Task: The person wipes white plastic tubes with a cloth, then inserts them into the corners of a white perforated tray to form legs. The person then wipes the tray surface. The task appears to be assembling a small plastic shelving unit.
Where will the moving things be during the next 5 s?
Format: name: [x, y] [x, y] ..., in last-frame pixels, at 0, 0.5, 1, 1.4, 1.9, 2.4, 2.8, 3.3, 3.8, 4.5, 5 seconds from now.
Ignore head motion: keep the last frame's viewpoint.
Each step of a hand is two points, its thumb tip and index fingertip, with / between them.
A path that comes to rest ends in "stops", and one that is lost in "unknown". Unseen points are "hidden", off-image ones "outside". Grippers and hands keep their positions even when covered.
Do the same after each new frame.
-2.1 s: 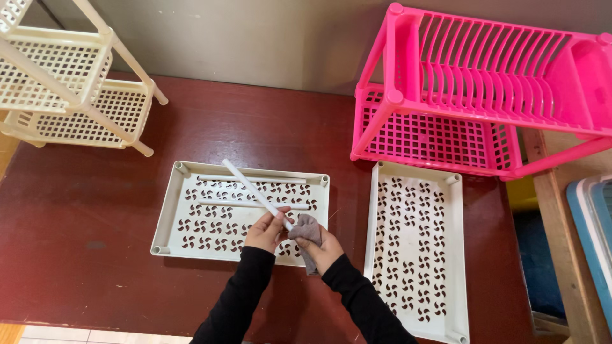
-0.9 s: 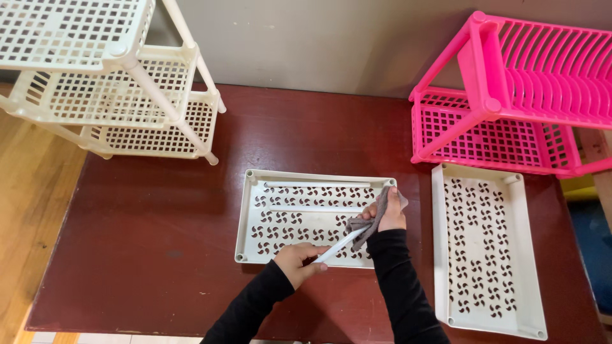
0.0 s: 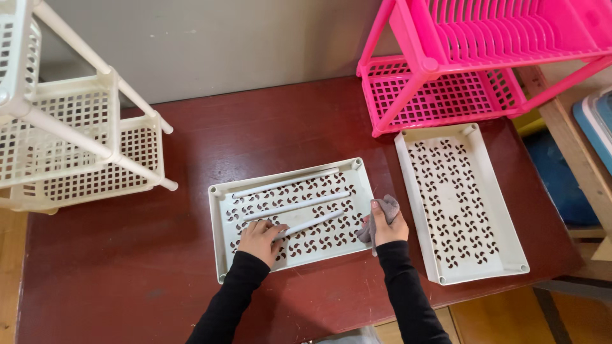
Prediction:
gray cloth: [381, 216] [435, 212] [424, 215] [436, 208] [440, 205] [452, 187] [462, 184] [395, 200] [349, 215] [335, 215] [324, 222]
white plastic tube: [305, 226] [287, 232] stops
white plastic tube: hidden hidden [425, 225] [432, 193] [441, 192] [443, 208] [432, 216] [391, 212] [348, 217] [323, 223] [323, 220]
left hand: [279, 241]/[285, 225] [376, 241]/[381, 222] [408, 237]/[408, 222] [436, 245]/[423, 218] [431, 238]/[423, 220] [423, 238]/[425, 229] [407, 246]/[406, 237] [370, 251]/[368, 239] [318, 256]/[319, 248] [291, 255]/[295, 243] [287, 248]/[288, 245]
right hand: [374, 203]/[382, 198] [425, 213]/[443, 201] [421, 226]/[426, 203] [430, 202]/[429, 190] [465, 183]/[432, 184] [468, 171]/[447, 180] [473, 164]/[453, 171] [404, 182]/[393, 185] [355, 197]/[351, 192] [346, 196]/[338, 208] [328, 202]/[327, 209]

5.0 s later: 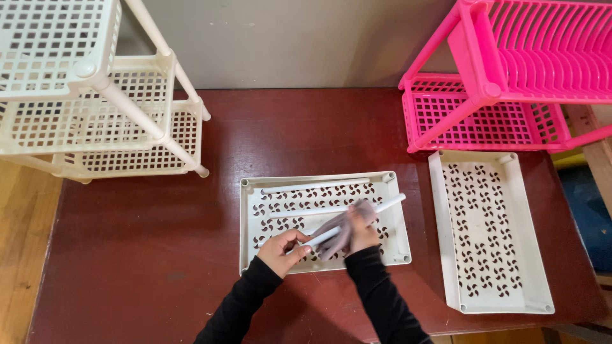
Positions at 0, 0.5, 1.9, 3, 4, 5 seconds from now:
gray cloth: [344, 227] [350, 227] [368, 222] [386, 212] [390, 208] [388, 206]
white plastic tube: [346, 225] [346, 227] [350, 230] [357, 233] [355, 226] [356, 226]
left hand: [310, 248]/[310, 245] [314, 249]/[315, 240] [313, 253]/[315, 246] [317, 260]/[321, 256] [310, 252]/[313, 249] [306, 249]/[312, 249]
right hand: [352, 207]/[347, 214] [358, 210]/[350, 220] [380, 205]/[377, 203] [411, 199]/[392, 204] [411, 191]/[401, 191] [414, 189]/[402, 188]

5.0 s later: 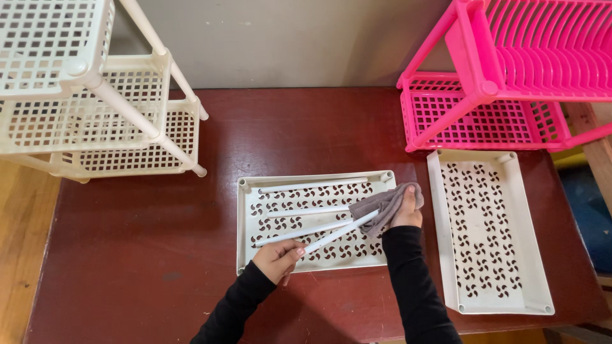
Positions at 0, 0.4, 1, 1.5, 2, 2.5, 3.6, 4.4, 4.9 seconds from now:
gray cloth: [385, 205] [389, 206] [395, 202] [392, 206] [389, 206] [357, 228] [333, 222] [322, 238] [332, 230]
white plastic tube: [352, 226] [359, 227] [365, 224] [360, 233] [357, 234] [359, 224] [350, 208] [275, 203] [275, 212]
left hand: [301, 249]/[308, 249] [316, 251]/[320, 258] [323, 247]/[321, 257] [324, 247]/[329, 264] [326, 250]/[329, 268] [331, 255]/[322, 260] [329, 244]/[321, 246] [268, 196]/[275, 196] [269, 202]/[274, 204]
right hand: [411, 188]/[399, 188] [415, 186]/[402, 189] [420, 186]/[405, 182] [415, 188]/[401, 185] [413, 189]/[398, 190] [368, 199]/[360, 206] [343, 200]/[341, 211] [312, 237]/[309, 233] [323, 235]/[322, 233]

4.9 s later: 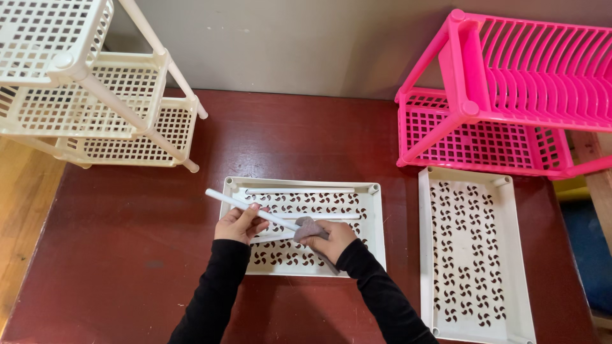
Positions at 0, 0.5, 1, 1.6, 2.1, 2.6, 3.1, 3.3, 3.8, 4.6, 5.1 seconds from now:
gray cloth: [314, 237] [348, 218] [321, 214] [345, 209] [366, 209] [329, 226] [370, 220] [336, 227] [345, 225] [361, 221] [352, 230]
white plastic tube: [260, 214] [288, 224] [329, 212] [335, 219] [333, 233] [345, 212] [360, 232] [357, 213] [359, 219] [354, 222] [355, 224]
left hand: [256, 204]/[261, 206] [251, 219]/[256, 217] [291, 239]/[296, 232] [298, 248]/[297, 248] [296, 252]/[300, 262] [319, 251]/[314, 259] [319, 256]/[322, 276] [325, 249]/[323, 260] [327, 247]/[318, 254] [318, 250]/[310, 251] [319, 252]/[310, 252]
right hand: [304, 241]/[304, 239] [343, 202]/[346, 214] [334, 201]/[326, 203] [354, 199]/[350, 195] [387, 193]/[375, 192] [331, 210]/[330, 213] [398, 206]/[363, 213] [345, 213]/[344, 215] [359, 209]/[353, 214] [366, 205]/[363, 208] [356, 211]/[363, 221]

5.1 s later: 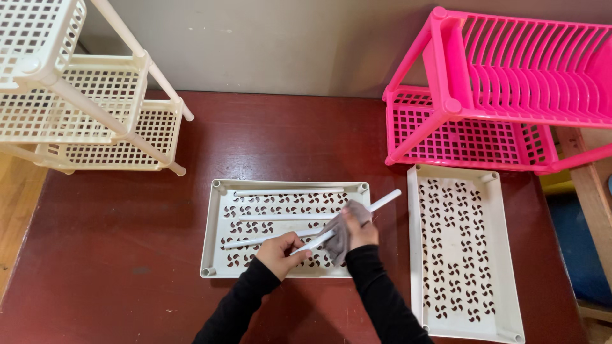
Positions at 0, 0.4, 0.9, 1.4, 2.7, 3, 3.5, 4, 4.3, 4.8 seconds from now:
gray cloth: [342, 229] [326, 238] [345, 226] [345, 224] [312, 274] [349, 249] [384, 235] [386, 246] stops
white plastic tube: [344, 224] [345, 219] [344, 229] [343, 229] [267, 209] [256, 218] [177, 205] [137, 173] [150, 161] [177, 156]
left hand: [308, 253]/[299, 254] [313, 255]/[303, 259] [304, 256]/[298, 260] [308, 258]/[296, 256] [263, 204]/[271, 205] [255, 211]/[256, 212] [192, 204]/[190, 193] [162, 175]/[161, 166] [177, 167]/[178, 159] [202, 167]/[197, 165]
right hand: [345, 211]/[354, 221] [328, 218]/[333, 216] [366, 209]/[353, 214] [364, 206]/[355, 213] [301, 260]/[296, 252] [346, 228]/[347, 234] [382, 245]/[392, 221] [238, 267]/[258, 235] [231, 267]/[253, 232] [232, 264]/[253, 232]

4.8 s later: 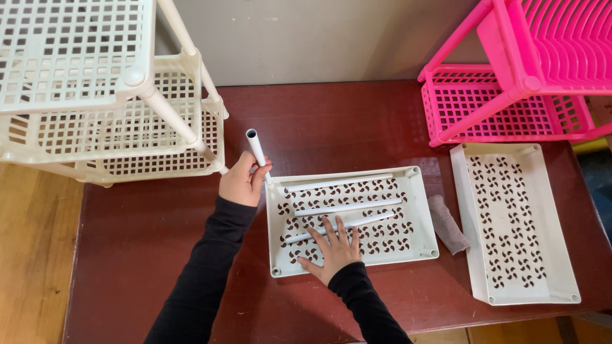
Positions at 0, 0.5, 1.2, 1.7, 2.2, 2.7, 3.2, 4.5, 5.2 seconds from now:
white plastic tube: [339, 227] [339, 227] [339, 227] [356, 219] [444, 142] [455, 147] [453, 147] [448, 150] [448, 150]
white plastic tube: [348, 207] [348, 207] [348, 207] [348, 207] [348, 207] [348, 207] [348, 207] [346, 209] [343, 232]
left hand: [268, 166]/[262, 163] [270, 165]/[263, 165] [287, 223]/[268, 193] [355, 257]/[343, 227] [360, 266]/[348, 265] [369, 274]/[347, 267] [367, 271]/[342, 264] [373, 271]/[351, 264] [309, 244]/[300, 227]
right hand: [298, 260]/[311, 226] [299, 260]/[310, 226] [350, 236]/[344, 215] [389, 227]/[386, 216] [423, 183]/[426, 171] [424, 168]/[426, 161] [422, 167]/[426, 163] [389, 208]/[380, 201] [357, 226]/[350, 217]

